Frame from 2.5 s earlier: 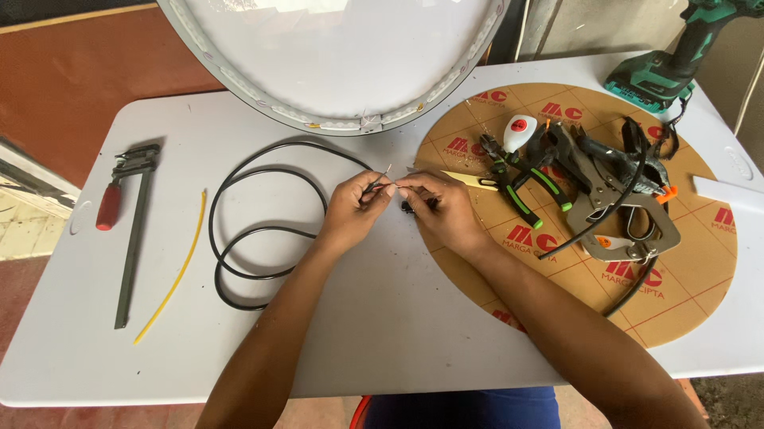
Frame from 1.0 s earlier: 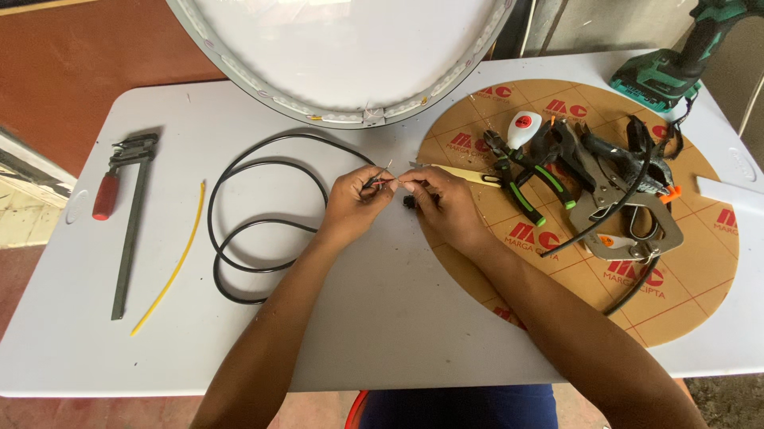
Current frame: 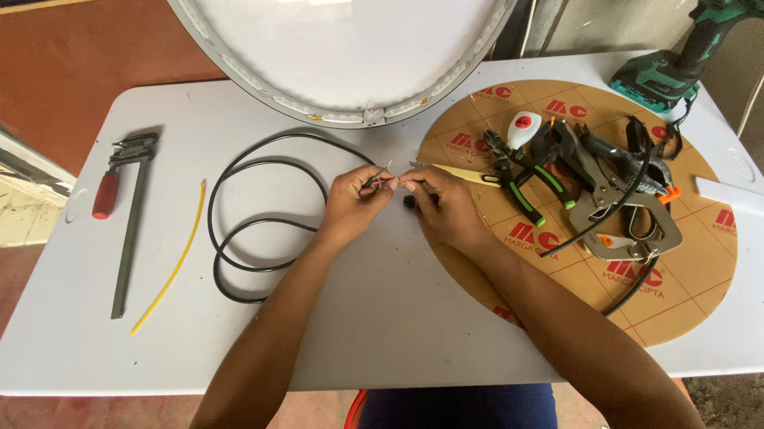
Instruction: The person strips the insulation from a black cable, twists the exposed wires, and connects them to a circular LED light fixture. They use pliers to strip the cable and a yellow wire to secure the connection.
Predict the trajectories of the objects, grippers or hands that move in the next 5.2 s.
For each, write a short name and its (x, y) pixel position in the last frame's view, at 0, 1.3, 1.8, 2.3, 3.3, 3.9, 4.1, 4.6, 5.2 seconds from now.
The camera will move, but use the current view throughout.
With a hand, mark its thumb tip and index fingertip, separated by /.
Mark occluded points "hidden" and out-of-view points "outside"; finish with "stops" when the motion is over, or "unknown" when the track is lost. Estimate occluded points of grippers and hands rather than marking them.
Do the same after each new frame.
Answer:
right hand: (408, 180)/(401, 179) (412, 185)/(416, 189) (411, 186)/(413, 185) (409, 187)/(409, 184) (407, 189)/(407, 172) (401, 193)/(401, 193) (398, 196)/(398, 194) (404, 191)/(405, 185) (417, 184)/(418, 176)

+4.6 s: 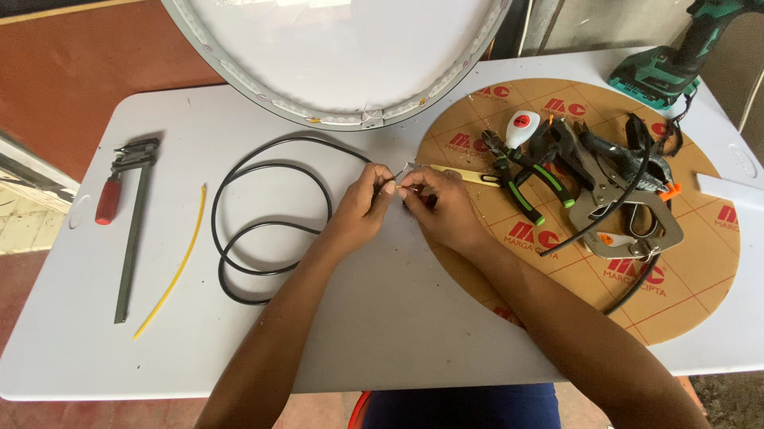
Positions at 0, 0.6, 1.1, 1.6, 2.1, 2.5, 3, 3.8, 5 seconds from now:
black cable: (273, 223) (267, 222) (266, 222) (266, 223) (256, 220) (258, 218) (260, 220) stops
short yellow heat-shrink sleeve: (395, 187) (390, 181) (381, 181) hidden hidden hidden hidden hidden hidden
left hand: (390, 183)/(393, 182) (382, 180)/(381, 185) (372, 180)/(377, 184) (382, 180)/(387, 180) (355, 171)/(359, 172) (366, 177)/(369, 174) (374, 184)/(376, 182) (377, 179)/(379, 181) (390, 194)/(393, 195)
right hand: (402, 192)/(402, 185) (415, 184)/(416, 176) (455, 169)/(449, 159) (485, 155)/(485, 151) (397, 197)/(383, 185) (394, 201)/(381, 205) (395, 204)/(388, 207) (413, 193)/(398, 182) (410, 187)/(401, 186)

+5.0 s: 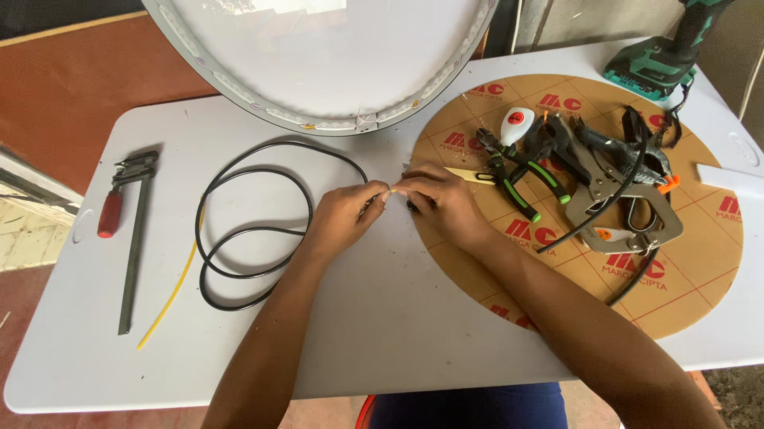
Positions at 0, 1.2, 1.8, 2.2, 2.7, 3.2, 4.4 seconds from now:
right hand: (402, 189)/(394, 189) (397, 195)/(393, 188) (390, 203)/(388, 200) (393, 202)/(391, 198) (394, 209)/(395, 172) (400, 195)/(400, 175) (399, 188)/(397, 187)

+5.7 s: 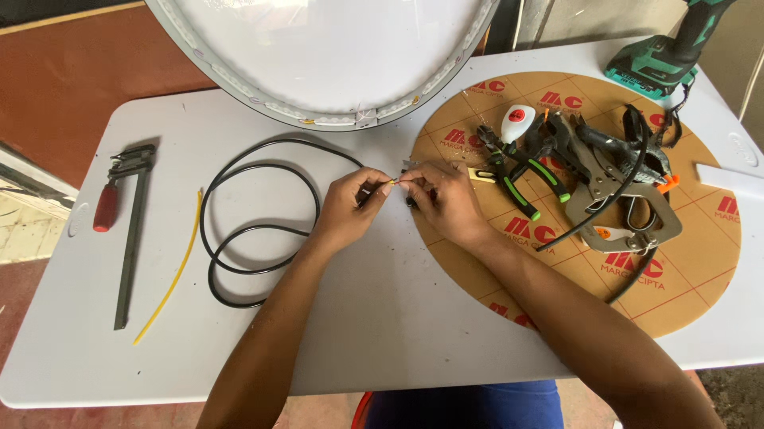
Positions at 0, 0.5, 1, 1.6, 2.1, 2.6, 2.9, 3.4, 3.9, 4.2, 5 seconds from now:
black cable: (264, 226) (263, 225) (263, 225) (263, 226) (263, 225) (262, 224) (263, 225) (261, 224) (258, 219) (266, 203) (268, 185)
short yellow heat-shrink sleeve: (394, 181) (395, 181) hidden hidden hidden hidden hidden hidden hidden hidden (343, 99)
left hand: (387, 187)/(389, 185) (393, 188)/(391, 168) (387, 182)/(388, 189) (382, 182)/(387, 191) (385, 181)/(388, 188) (389, 184)/(390, 191) (367, 168)/(374, 174) (352, 164)/(359, 167) (334, 144)/(344, 146) (327, 110)/(335, 113) (348, 97)/(348, 96)
right hand: (401, 183)/(403, 177) (401, 186)/(403, 179) (398, 192)/(400, 183) (398, 189)/(400, 182) (398, 196)/(399, 193) (397, 192)/(400, 187) (398, 190)/(400, 177) (399, 194)/(399, 187) (376, 133)/(371, 129) (352, 117)/(351, 101) (361, 104)/(358, 92)

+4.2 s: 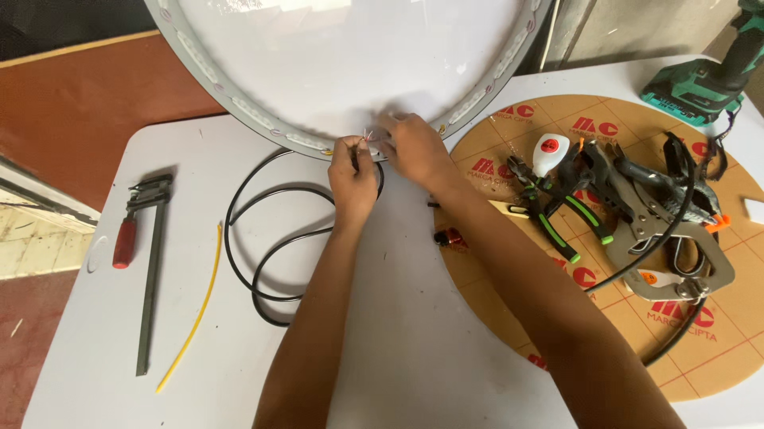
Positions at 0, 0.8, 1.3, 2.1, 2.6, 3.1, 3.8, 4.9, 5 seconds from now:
black cable: (294, 237) (296, 219) (295, 222) (292, 223) stops
short yellow heat-shrink sleeve: hidden (372, 131) (375, 134) hidden hidden (384, 135) (378, 138) (389, 140) (390, 140)
left hand: (357, 144)/(364, 146) (377, 130)/(378, 128) (376, 136)/(378, 132) (371, 136)/(373, 131) (375, 137)/(378, 135) (380, 138)/(386, 139) (382, 137)/(384, 139) (393, 141)/(391, 141) (393, 140)/(389, 141)
right hand: (380, 149)/(379, 133) (390, 136)/(388, 125) (393, 135)/(392, 126) (401, 131)/(397, 129) (396, 134)/(387, 129) (405, 136)/(404, 131) (392, 137)/(390, 136) (397, 132)/(395, 127) (398, 132)/(394, 127)

